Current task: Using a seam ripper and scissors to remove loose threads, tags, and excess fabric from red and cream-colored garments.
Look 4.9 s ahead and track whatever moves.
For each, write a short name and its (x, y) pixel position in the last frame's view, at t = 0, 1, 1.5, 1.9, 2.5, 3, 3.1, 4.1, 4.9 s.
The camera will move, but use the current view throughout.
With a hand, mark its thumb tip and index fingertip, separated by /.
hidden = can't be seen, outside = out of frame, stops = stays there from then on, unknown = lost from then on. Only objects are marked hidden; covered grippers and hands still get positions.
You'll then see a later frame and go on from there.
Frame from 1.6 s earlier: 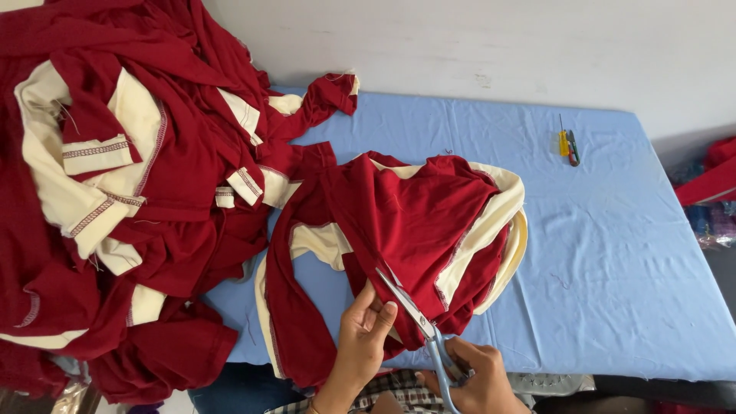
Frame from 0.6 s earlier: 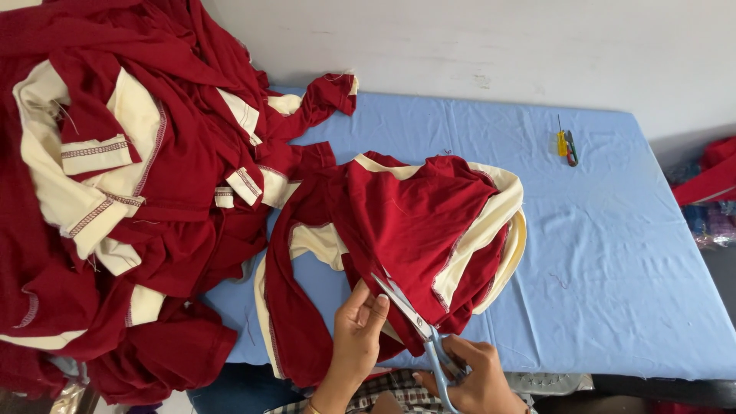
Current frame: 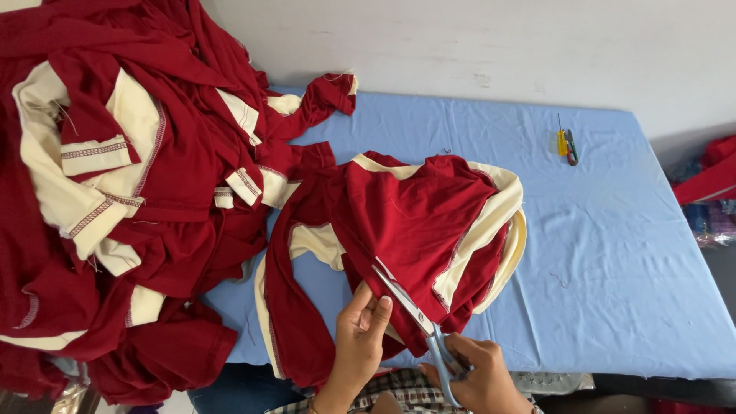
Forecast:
left hand: (389, 298)/(387, 313) (382, 298)/(389, 300) (375, 293)/(374, 310) (380, 299)/(386, 277) (383, 300)/(388, 277) (370, 291)/(364, 316) (371, 292)/(367, 315) (376, 301)/(384, 283) (371, 301)/(380, 278)
right hand: (419, 369)/(442, 362) (414, 370)/(433, 360) (410, 376)/(431, 365) (410, 368)/(430, 360) (408, 376)/(427, 360) (414, 370)/(440, 367) (412, 374)/(441, 372) (407, 378)/(432, 365) (406, 377)/(429, 365)

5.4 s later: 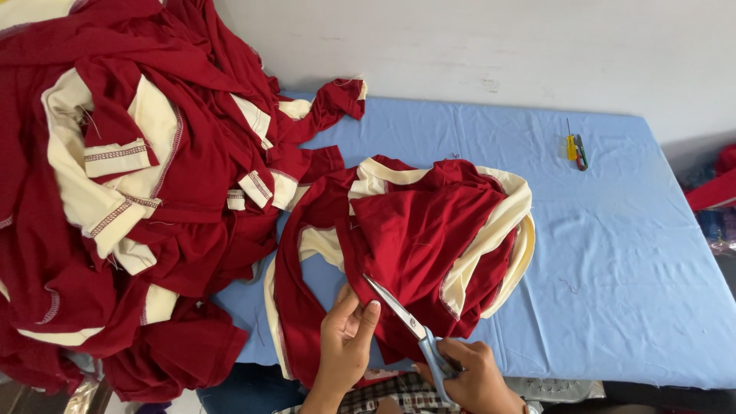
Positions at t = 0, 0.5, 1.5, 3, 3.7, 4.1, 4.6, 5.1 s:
blue-handled scissors: (422, 335) (424, 340) (426, 344) (425, 345) (427, 345) (427, 346) (431, 341) (409, 220)
left hand: (376, 303)/(376, 312) (379, 302)/(387, 295) (390, 304)/(390, 315) (393, 303)/(401, 293) (393, 304)/(402, 300) (388, 300)/(383, 319) (384, 302)/(391, 290) (353, 295)/(367, 284)
right hand: (414, 369)/(433, 363) (411, 383)/(436, 376) (412, 389)/(437, 380) (411, 390)/(434, 383) (416, 383)/(440, 383) (413, 387)/(441, 386) (420, 379)/(437, 378) (427, 253)/(427, 247)

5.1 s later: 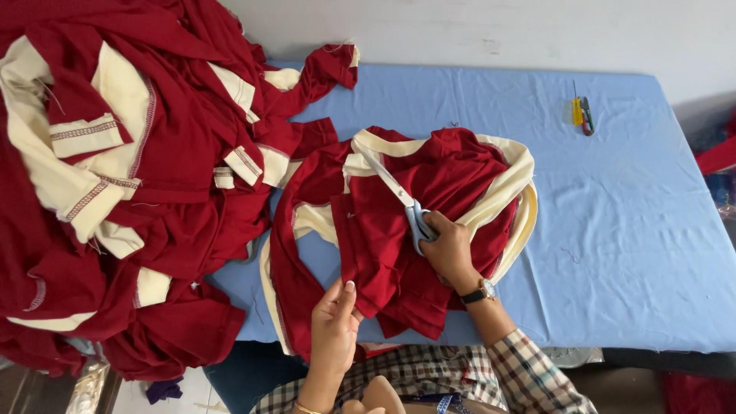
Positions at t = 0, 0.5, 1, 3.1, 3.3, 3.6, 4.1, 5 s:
blue-handled scissors: (408, 202) (406, 246) outside hidden (640, 371) (516, 278) (539, 300) (428, 297)
red and cream long-sleeved shirt: (412, 225) (417, 217) (424, 229) (534, 211) (439, 198) (442, 199) (437, 218) (431, 238)
left hand: (351, 284)/(365, 272) (372, 301)/(381, 278) (348, 298)/(356, 272) (325, 1)/outside (283, 65)/(287, 56) (322, 224)/(315, 228) (362, 281)/(358, 298) (372, 312)/(373, 281)
right hand: (428, 236)/(428, 231) (401, 280)/(408, 284) outside unknown

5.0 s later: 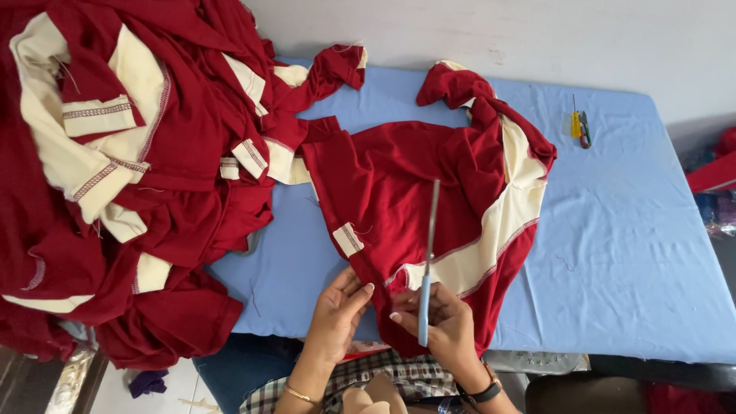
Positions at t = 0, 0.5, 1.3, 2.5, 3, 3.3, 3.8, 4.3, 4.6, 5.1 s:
blue-handled scissors: (427, 274) (440, 329) (437, 339) (437, 339) (439, 332) (435, 305) (429, 293) (428, 291) (429, 324) (450, 346)
red and cream long-sleeved shirt: (431, 219) (429, 215) (435, 212) (435, 210) (434, 211) (418, 211) (422, 213) (417, 212) (428, 214) (444, 210)
left hand: (372, 286)/(374, 259) (373, 283)/(368, 259) (382, 282)/(373, 261) (382, 280)/(375, 261) (380, 279)/(380, 263) (348, 272)/(350, 262) (336, 260)/(343, 253) (339, 262)/(344, 252) (356, 276)/(362, 266) (398, 295)/(409, 284)
right hand: (393, 317)/(411, 305) (418, 378)/(442, 357) (423, 384)/(448, 374) (425, 380)/(446, 373) (440, 363)/(458, 363) (480, 334)/(474, 336) (470, 308)/(476, 321) (459, 303)/(468, 316) (430, 350)/(452, 356) (437, 383)/(460, 372)

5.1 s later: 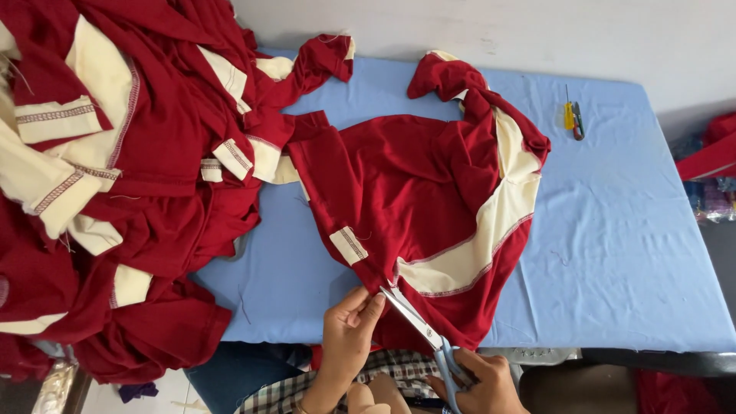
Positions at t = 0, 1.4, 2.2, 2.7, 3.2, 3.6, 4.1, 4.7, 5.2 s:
blue-handled scissors: (437, 343) (427, 346) (423, 346) stops
left hand: (383, 298)/(394, 285) (386, 310)/(394, 298) (381, 310)/(382, 320) (381, 309)/(388, 311) (382, 307)/(380, 322) (382, 309)/(374, 327) (385, 310)/(390, 313) (379, 309)/(384, 282) (379, 309)/(387, 286)
right hand: (425, 381)/(447, 369) (413, 388)/(444, 384) (409, 390)/(439, 383) (414, 380)/(438, 381) (406, 393)/(443, 389) (406, 401)/(438, 389) (410, 383)/(433, 383) (403, 397)/(431, 387) (410, 381)/(435, 384)

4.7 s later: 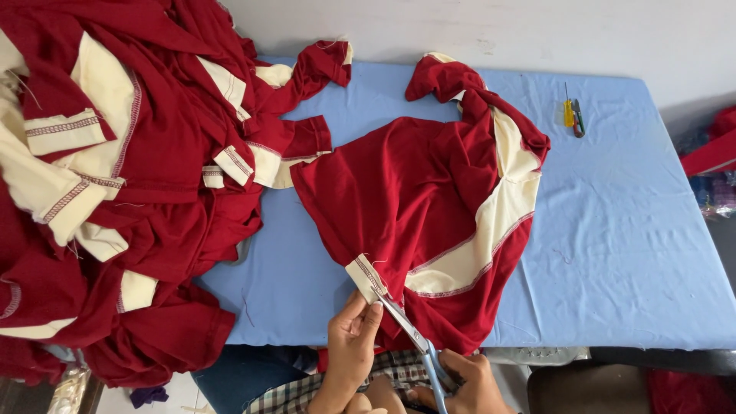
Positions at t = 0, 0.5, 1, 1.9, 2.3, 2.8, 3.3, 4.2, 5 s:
left hand: (380, 305)/(385, 278) (380, 305)/(388, 283) (381, 306)/(392, 292) (382, 306)/(392, 295) (385, 306)/(394, 299) (383, 308)/(393, 293) (377, 302)/(384, 310) (378, 305)/(390, 289) (375, 301)/(375, 318)
right hand: (407, 393)/(435, 383) (414, 378)/(439, 381) (406, 392)/(434, 384) (408, 391)/(438, 382) (407, 392)/(436, 381) (417, 380)/(439, 375) (410, 391)/(438, 378) (412, 381)/(441, 376) (411, 383)/(441, 379)

